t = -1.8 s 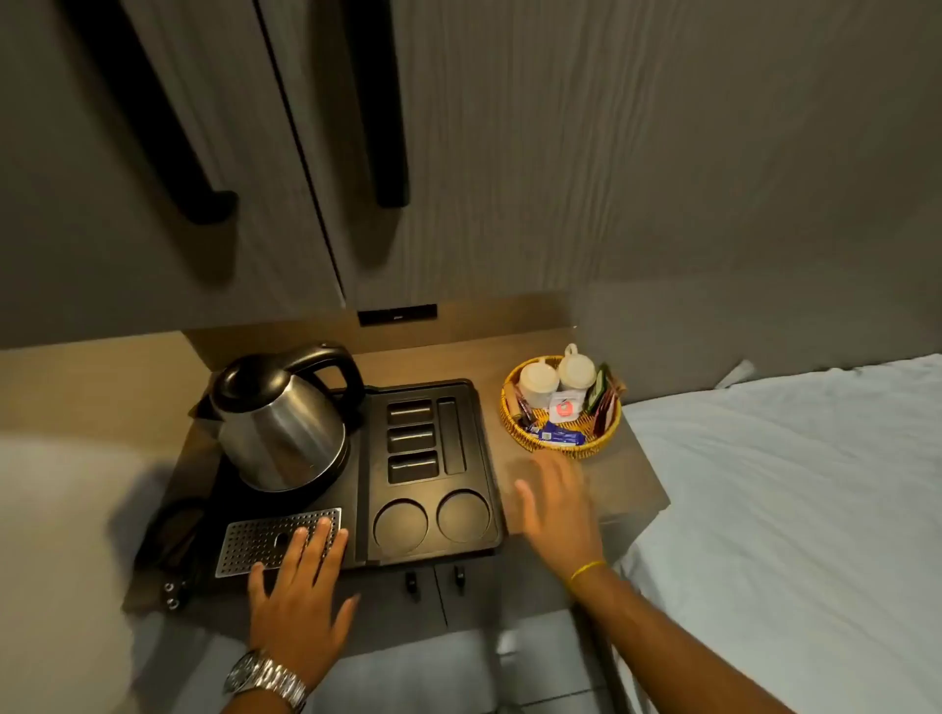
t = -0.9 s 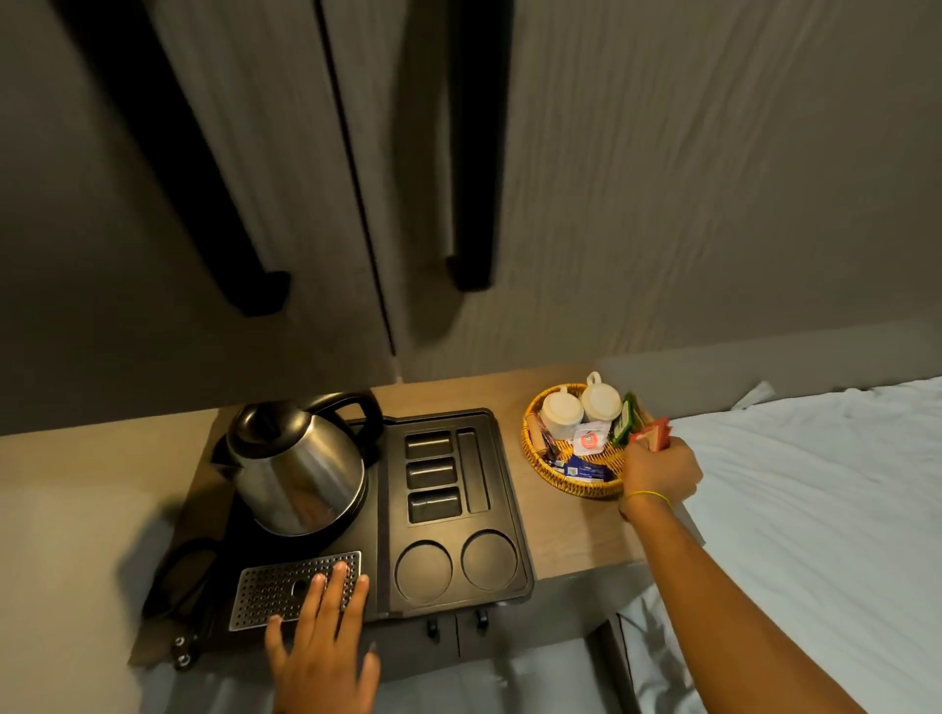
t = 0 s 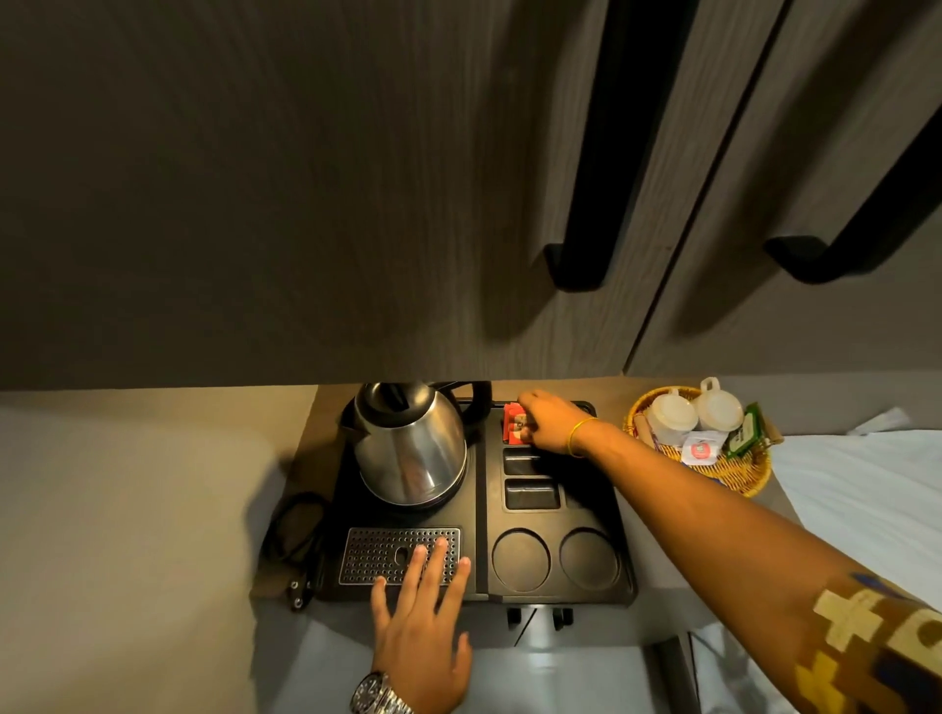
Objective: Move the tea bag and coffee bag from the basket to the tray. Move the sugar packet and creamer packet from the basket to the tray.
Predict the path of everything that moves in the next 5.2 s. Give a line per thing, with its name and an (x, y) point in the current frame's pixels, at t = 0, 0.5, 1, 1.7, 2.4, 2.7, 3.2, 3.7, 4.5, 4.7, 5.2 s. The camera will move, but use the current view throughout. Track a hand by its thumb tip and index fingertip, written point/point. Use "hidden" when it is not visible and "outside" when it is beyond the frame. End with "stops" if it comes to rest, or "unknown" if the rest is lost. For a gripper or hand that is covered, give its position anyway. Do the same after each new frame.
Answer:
green tea bags: (748, 430) (748, 430) (755, 419) (580, 436) (525, 452) stops
white sugar packets: (702, 448) (702, 448) (702, 448) (702, 448) (702, 448) (702, 448) (699, 451) (695, 451) (524, 493) (521, 495) (529, 491)
left hand: (471, 676)/(460, 571) (469, 692)/(466, 574) (467, 603)/(472, 546) (469, 677)/(466, 580) (469, 670)/(464, 575) (468, 673)/(463, 579) (474, 651)/(468, 572) (474, 647)/(466, 566) (467, 669)/(468, 581) (466, 671)/(465, 580) (466, 659)/(464, 586)
right hand: (527, 436)/(525, 417) (695, 391)/(698, 413) (742, 420)/(749, 442) (597, 433)/(596, 436) (532, 457)/(536, 443) (537, 453)/(542, 433) (709, 461)/(710, 440) (705, 446)/(715, 433) (541, 504)/(541, 493) (532, 500)/(533, 486) (677, 447)/(676, 455)

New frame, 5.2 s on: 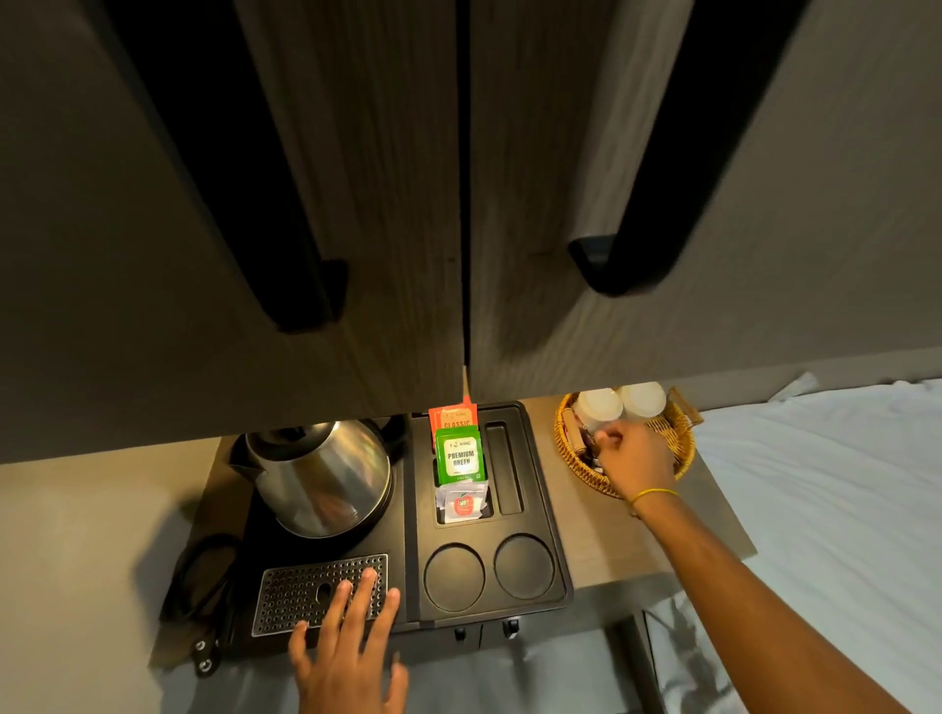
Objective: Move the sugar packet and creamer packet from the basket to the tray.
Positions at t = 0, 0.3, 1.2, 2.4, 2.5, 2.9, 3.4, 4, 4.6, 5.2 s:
red coffee sachets: (587, 435) (587, 432) (615, 400) (496, 426) (493, 424) (499, 441) stops
blue creamer sachet: (628, 468) (628, 468) (628, 468) (628, 468) (628, 468) (623, 466) (617, 463) (614, 465) (510, 496) (509, 486)
right hand: (604, 439)/(605, 446) (584, 448)/(589, 452) (606, 411)/(615, 423) (495, 446)/(505, 432) (497, 447)/(509, 429) (605, 449)/(599, 444) (627, 475)/(617, 461) (630, 477)/(620, 464) (532, 509)/(513, 492) (594, 431)/(579, 405)

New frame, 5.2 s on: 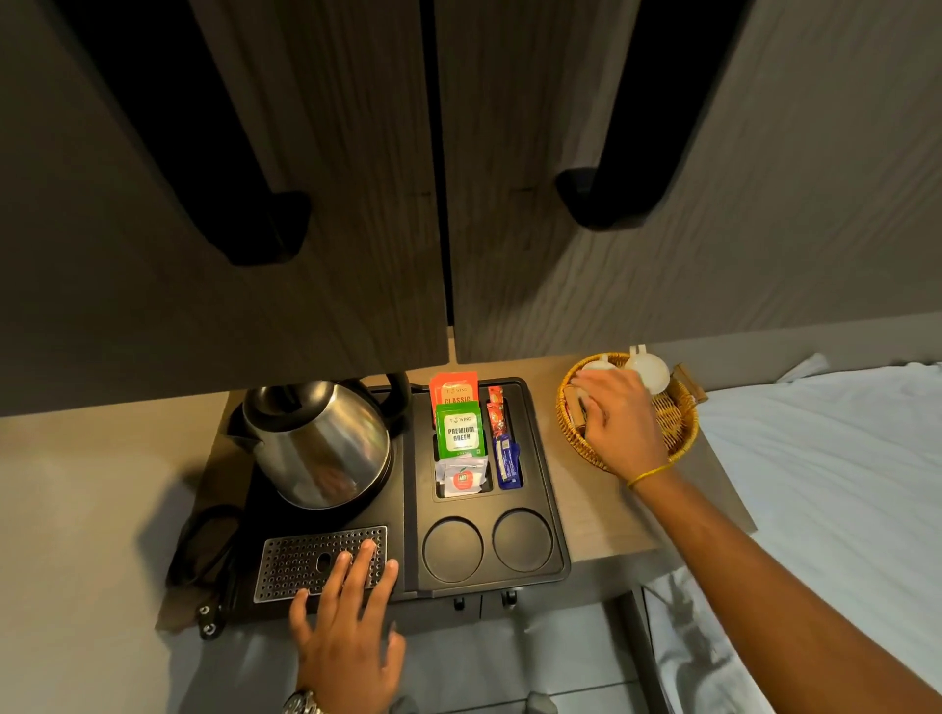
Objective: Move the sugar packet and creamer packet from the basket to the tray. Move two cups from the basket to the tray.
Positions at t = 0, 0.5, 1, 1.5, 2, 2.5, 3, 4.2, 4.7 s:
white cup: (598, 372) (594, 383) (486, 493) (447, 545) stops
white cup: (648, 372) (648, 372) (648, 372) (648, 372) (648, 372) (631, 378) (640, 375) (512, 537) (514, 532)
left hand: (396, 659)/(394, 576) (395, 653)/(391, 572) (396, 662)/(393, 577) (397, 658)/(393, 576) (396, 660)/(393, 577) (395, 665)/(393, 577) (394, 664)/(393, 575) (333, 589)/(311, 542) (265, 512)/(247, 554)
right hand: (594, 407)/(579, 382) (594, 407)/(595, 369) (473, 530)/(482, 463) (435, 585)/(435, 516) (440, 590)/(429, 514) (613, 412)/(623, 350) (636, 392)/(647, 355) (517, 538)/(545, 492) (506, 508)/(543, 508)

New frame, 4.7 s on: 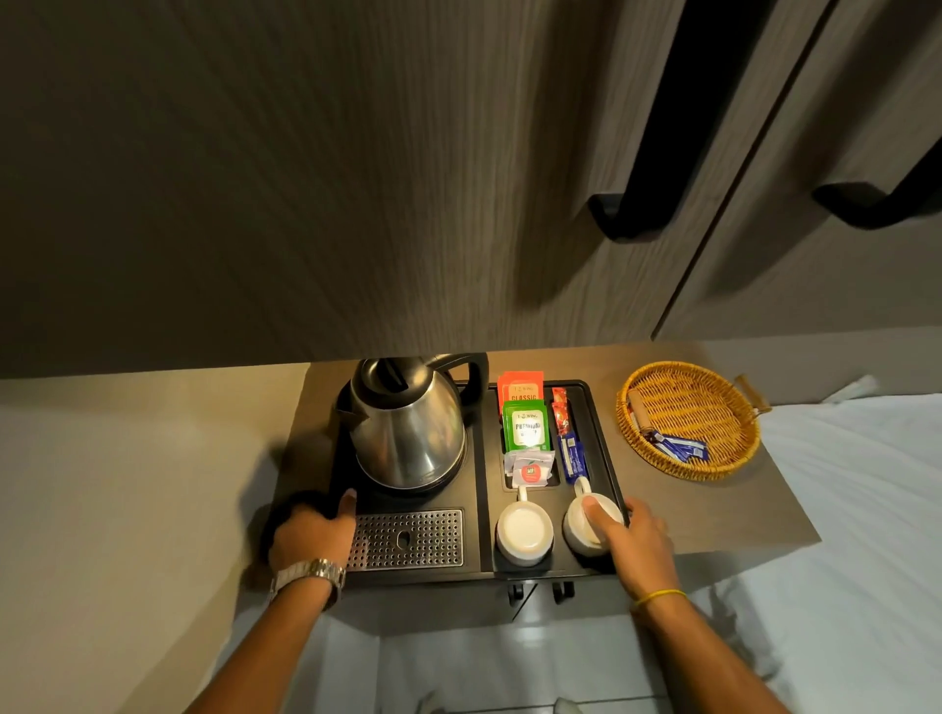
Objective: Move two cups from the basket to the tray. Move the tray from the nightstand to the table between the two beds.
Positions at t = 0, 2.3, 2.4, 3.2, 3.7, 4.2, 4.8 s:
white cup: (592, 523) hidden hidden hidden hidden outside outside
black tray: (480, 484) hidden hidden hidden hidden outside outside
steel electric kettle: (406, 423) hidden hidden hidden hidden outside outside
left hand: (351, 490)/(331, 528) outside outside outside outside outside outside

